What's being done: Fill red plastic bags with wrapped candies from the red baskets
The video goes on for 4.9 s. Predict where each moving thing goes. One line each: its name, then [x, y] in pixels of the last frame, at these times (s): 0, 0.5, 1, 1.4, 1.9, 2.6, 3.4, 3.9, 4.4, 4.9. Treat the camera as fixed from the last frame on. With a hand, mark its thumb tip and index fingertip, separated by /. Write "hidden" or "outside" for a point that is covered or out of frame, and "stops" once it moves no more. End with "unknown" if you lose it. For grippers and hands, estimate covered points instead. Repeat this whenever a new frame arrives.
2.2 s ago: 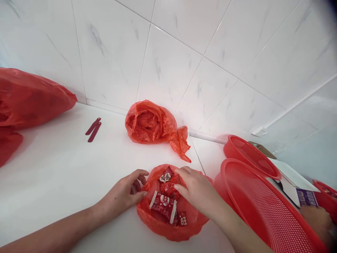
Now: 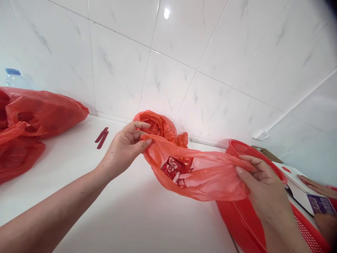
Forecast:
red plastic bag: [190, 173] [185, 193] [181, 197] [176, 193] [176, 187] [185, 203] [192, 213] [189, 214] [184, 214] [178, 217]
red and white wrapped candies: [173, 169] [175, 183] [165, 196] [167, 195] [171, 195] [177, 197] hidden hidden hidden hidden
left hand: [152, 140]/[150, 130] [142, 151]/[141, 143] [132, 166]/[138, 150] [149, 182]/[149, 147] [143, 160]/[150, 141] [175, 167]/[171, 177] [209, 225]/[209, 189] [195, 215]/[191, 174] [186, 178]/[184, 185] [184, 199]/[185, 198]

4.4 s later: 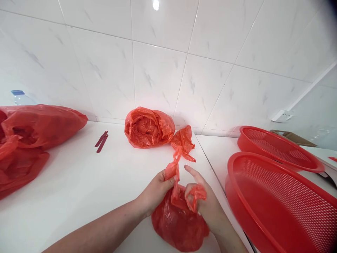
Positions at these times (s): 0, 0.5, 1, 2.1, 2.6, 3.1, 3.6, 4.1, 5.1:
red plastic bag: [180, 218] [176, 222] [179, 225] [177, 221] [178, 218] [181, 219] [180, 207] [179, 206] [172, 201]
left hand: [181, 176]/[179, 184] [182, 199]/[184, 199] [182, 198]/[185, 183] [170, 183]/[171, 182] [176, 191]/[176, 191] [182, 195]/[176, 194] [171, 178]/[164, 187] [150, 223]/[139, 230] [135, 182]/[133, 187]
right hand: [185, 194]/[186, 168] [175, 198]/[173, 181] [181, 191]/[185, 191] [180, 194]/[184, 192] [187, 186]/[187, 183] [191, 186]/[186, 181] [198, 175]/[199, 171] [203, 180]/[200, 177] [197, 178]/[194, 177]

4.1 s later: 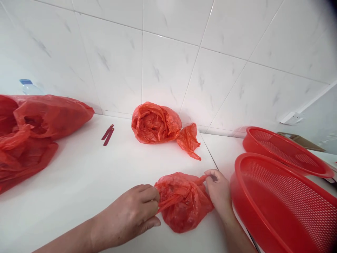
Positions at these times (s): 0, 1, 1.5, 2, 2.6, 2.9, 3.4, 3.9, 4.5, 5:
red plastic bag: [184, 202] [178, 197] [184, 200] [126, 161] [77, 144] [75, 148] stops
red plastic bag: [189, 140] [189, 140] [189, 140] [189, 140] [189, 140] [187, 142] [173, 155] [169, 157] [175, 157] [181, 154]
left hand: [159, 217]/[149, 223] [144, 177]/[142, 181] [173, 199]/[185, 186] [108, 158]/[115, 150] [80, 144]/[61, 131] [113, 157]/[117, 146] [163, 185]/[168, 173] [154, 181]/[156, 174] [148, 172]/[151, 172] [147, 160]/[148, 154]
right hand: [209, 178]/[205, 175] [203, 176]/[200, 175] [193, 183]/[189, 182] [192, 179]/[192, 178] [185, 156]/[191, 146] [188, 159]/[187, 156] [171, 177]/[168, 170] [192, 164]/[193, 164] [201, 162]/[202, 162] [207, 159]/[207, 161]

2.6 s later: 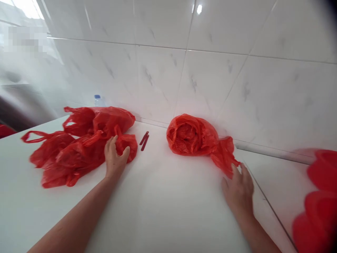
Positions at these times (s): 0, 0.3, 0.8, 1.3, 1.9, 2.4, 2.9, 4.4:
red plastic bag: [224, 155] [224, 158] [209, 172] [205, 173] [211, 174] [219, 172] [207, 185] [210, 184]
left hand: [129, 147]/[118, 135] [153, 164]/[158, 154] [200, 206]/[204, 192] [190, 198]/[191, 190] [183, 186]/[186, 186] [182, 172]/[182, 165] [185, 178]/[178, 155] [181, 164]/[181, 171]
right hand: [225, 176]/[232, 165] [228, 180]/[224, 176] [210, 198]/[204, 188] [235, 188]/[234, 187] [248, 188]/[249, 188] [259, 188]/[257, 190] [224, 206]/[220, 213] [246, 190]/[242, 187]

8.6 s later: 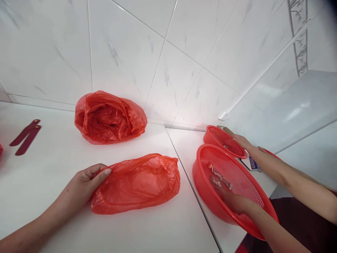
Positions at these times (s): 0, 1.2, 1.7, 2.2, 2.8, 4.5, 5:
red plastic bag: [137, 184] [138, 183] [138, 184] [136, 180] [128, 179] hidden hidden
handful of dark red wrapped candies: hidden hidden hidden [209, 162] [135, 180] [138, 177] [138, 177]
left hand: [112, 170]/[110, 178] [113, 170]/[112, 179] [110, 168]/[109, 178] [106, 166]/[105, 177] [105, 166]/[104, 177] unknown

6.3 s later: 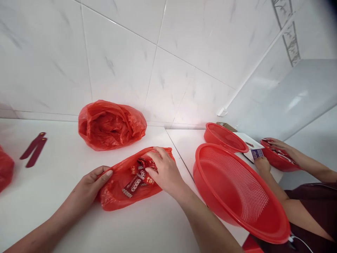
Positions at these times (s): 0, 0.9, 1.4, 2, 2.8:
red plastic bag: [134, 179] [141, 176] [147, 165] [149, 168] [155, 183]
handful of dark red wrapped candies: [135, 184] [135, 184] [146, 175] hidden hidden
small handful of red wrapped candies: [146, 171] [153, 170] [151, 170] hidden hidden
left hand: [116, 171]/[116, 180] [126, 169]/[120, 169] [111, 151]/[109, 159] [75, 134]/[66, 102] [151, 181]/[141, 131]
right hand: [149, 167]/[146, 156] [174, 155]/[177, 151] [177, 144]/[177, 147] [206, 129]/[206, 133] [151, 149]/[157, 163]

